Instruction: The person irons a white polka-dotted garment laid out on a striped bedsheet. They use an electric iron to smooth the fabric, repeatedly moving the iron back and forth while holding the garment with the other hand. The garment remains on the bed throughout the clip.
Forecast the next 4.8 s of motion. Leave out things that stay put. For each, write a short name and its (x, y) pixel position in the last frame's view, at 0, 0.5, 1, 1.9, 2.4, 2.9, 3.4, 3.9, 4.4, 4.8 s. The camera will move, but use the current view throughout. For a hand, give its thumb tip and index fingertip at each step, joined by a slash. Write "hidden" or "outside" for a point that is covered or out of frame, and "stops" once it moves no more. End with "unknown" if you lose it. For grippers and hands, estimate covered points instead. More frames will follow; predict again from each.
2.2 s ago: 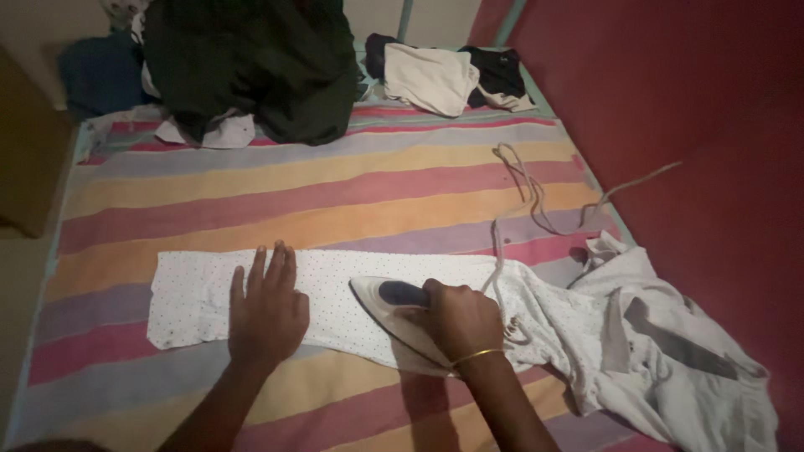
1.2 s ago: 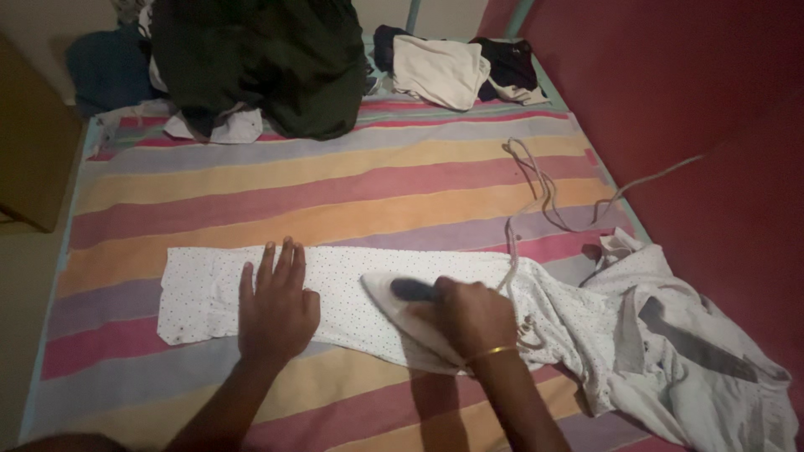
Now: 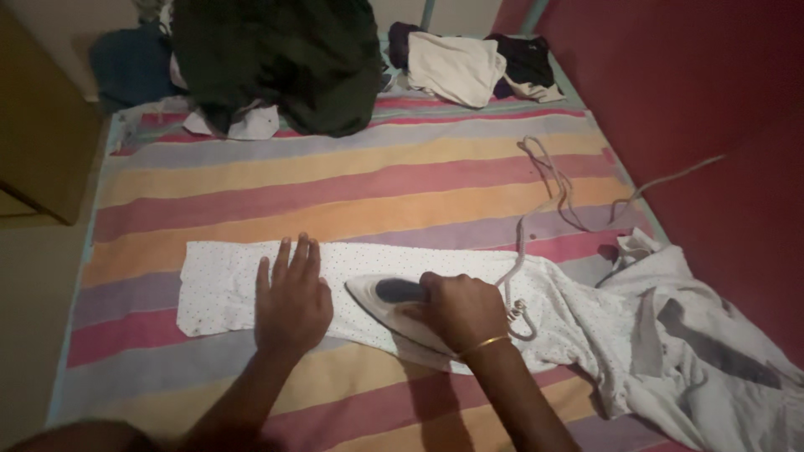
white electric iron with dark handle: (411, 310) (403, 322) (412, 311) (460, 276) (481, 288) (475, 315) (466, 328) (481, 312) (509, 269) (484, 284)
right hand: (401, 309)/(434, 299) (397, 328)/(425, 307) (403, 312)/(435, 300) (446, 265)/(476, 261) (467, 279)/(500, 269) (469, 316)/(497, 303) (462, 337)/(487, 314) (471, 313)/(507, 304) (495, 247)/(525, 254) (470, 274)/(499, 273)

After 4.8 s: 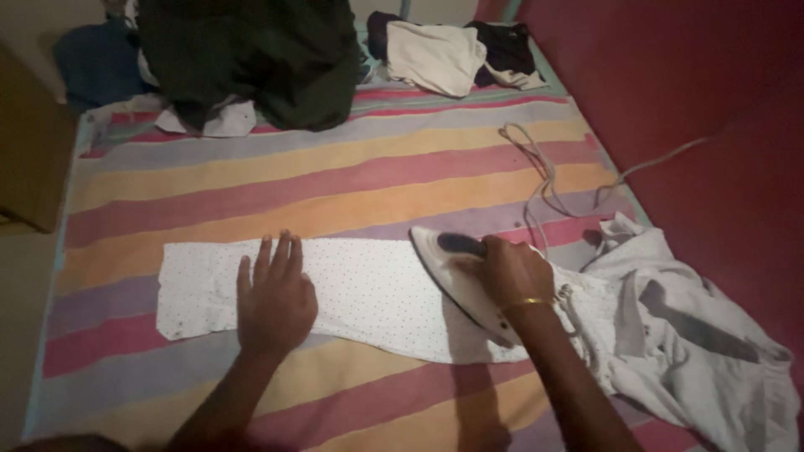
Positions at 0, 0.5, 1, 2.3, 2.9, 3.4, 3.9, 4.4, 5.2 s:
white electric iron with dark handle: (469, 274) (434, 278) (409, 275) (349, 281) (297, 301) (280, 299) (277, 299) (344, 299) (412, 304)
left hand: (304, 280)/(293, 240) (301, 281)/(290, 239) (304, 280)/(291, 237) (223, 264)/(203, 228) (216, 261)/(202, 227) (193, 261)/(192, 229) (193, 265)/(192, 230) (212, 257)/(197, 230) (335, 298)/(328, 257)
right hand: (454, 264)/(484, 262) (422, 266)/(453, 261) (395, 271)/(424, 260) (341, 271)/(365, 262) (288, 299)/(319, 279) (272, 295)/(302, 273) (268, 301)/(300, 278) (341, 297)/(369, 279) (405, 302)/(437, 288)

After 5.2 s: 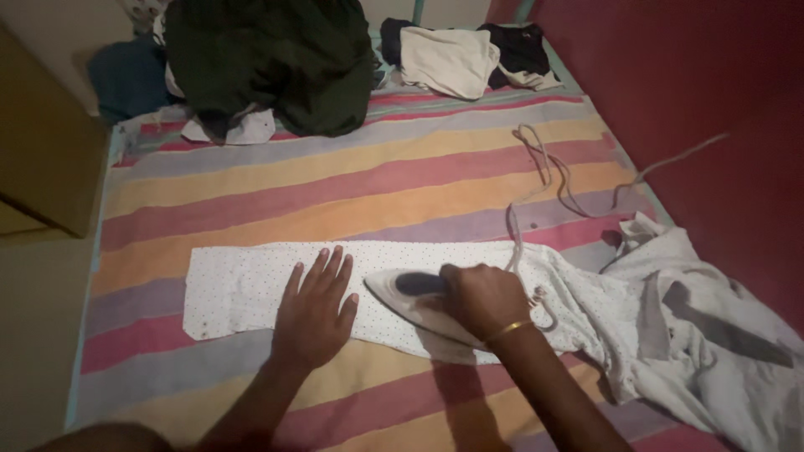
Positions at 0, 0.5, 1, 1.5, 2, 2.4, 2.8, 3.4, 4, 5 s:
white electric iron with dark handle: (430, 303) (441, 305) (447, 300) (454, 310) (461, 320) (483, 287) (491, 280) (501, 276) (461, 273) (402, 275)
left hand: (355, 297)/(348, 257) (354, 297)/(348, 257) (353, 298)/(345, 258) (355, 298)/(347, 257) (355, 295)/(347, 256) (354, 296)/(346, 257) (353, 297)/(345, 258) (352, 298)/(344, 259) (349, 296)/(341, 257) (351, 293)/(327, 249)
right hand: (422, 301)/(455, 287) (433, 306)/(466, 296) (433, 294)/(470, 284) (451, 310)/(479, 299) (455, 321)/(481, 306) (471, 279)/(502, 273) (477, 271)/(511, 269) (485, 257)/(520, 262) (446, 261)/(473, 258) (393, 263)/(417, 260)

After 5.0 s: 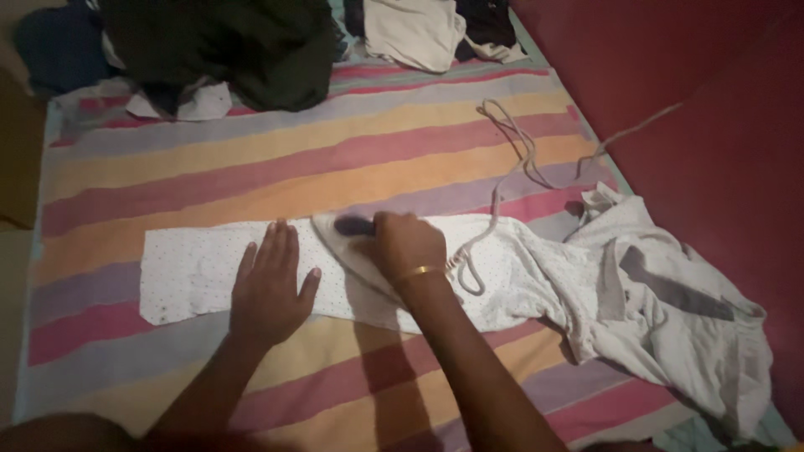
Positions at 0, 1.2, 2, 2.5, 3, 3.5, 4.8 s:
white electric iron with dark handle: (366, 251) (338, 278) (356, 273) (382, 261) (382, 261) (414, 252) (403, 280)
left hand: (315, 271)/(287, 227) (250, 267)/(237, 228) (250, 265)/(234, 225) (251, 267)/(236, 228) (249, 266)/(235, 229) (251, 266)/(236, 227) (322, 269)/(318, 230)
right hand: (355, 239)/(380, 235) (330, 286)/(360, 268) (351, 274)/(377, 259) (371, 249)/(401, 247) (375, 246)/(401, 247) (396, 245)/(428, 234) (398, 280)/(427, 268)

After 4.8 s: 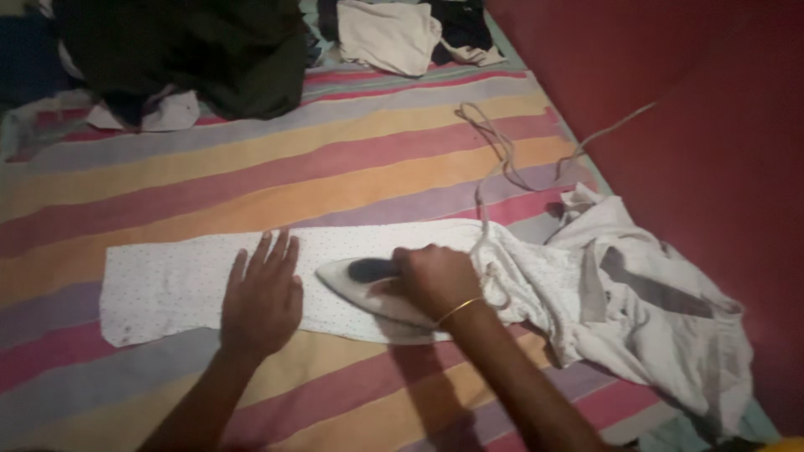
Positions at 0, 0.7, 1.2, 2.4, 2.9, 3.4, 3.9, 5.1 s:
white electric iron with dark handle: (381, 288) (426, 270) (424, 278) (419, 270) (399, 274) (382, 275) (370, 275) (347, 273)
right hand: (375, 288)/(405, 273) (416, 270)/(447, 256) (416, 274)/(446, 262) (410, 269)/(441, 256) (391, 275)/(424, 263) (372, 269)/(404, 263) (362, 267)/(393, 262) (337, 267)/(372, 262)

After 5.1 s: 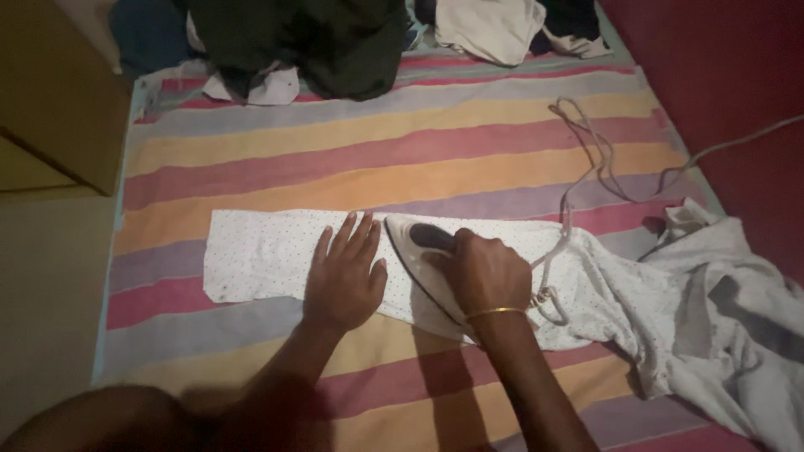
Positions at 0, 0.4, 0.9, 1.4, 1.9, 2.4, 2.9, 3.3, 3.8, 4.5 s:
white electric iron with dark handle: (436, 266) (427, 276) (409, 269) (386, 257) (371, 245) (362, 259) (429, 262) (427, 266) (424, 258) (416, 266)
left hand: (381, 263)/(373, 223) (369, 274)/(366, 231) (301, 247)/(298, 208) (297, 247)/(286, 207) (289, 253)/(281, 208) (285, 256)/(286, 213) (290, 258)/(293, 217) (291, 258)/(296, 212) (294, 261)/(299, 217) (295, 259)/(312, 222)
right hand: (427, 259)/(460, 259) (415, 265)/(448, 264) (400, 254)/(426, 252) (374, 249)/(408, 242) (356, 239)/(388, 235) (354, 244)/(382, 243) (412, 250)/(446, 246) (414, 257)/(452, 252) (412, 249)/(446, 244) (405, 253)/(437, 249)

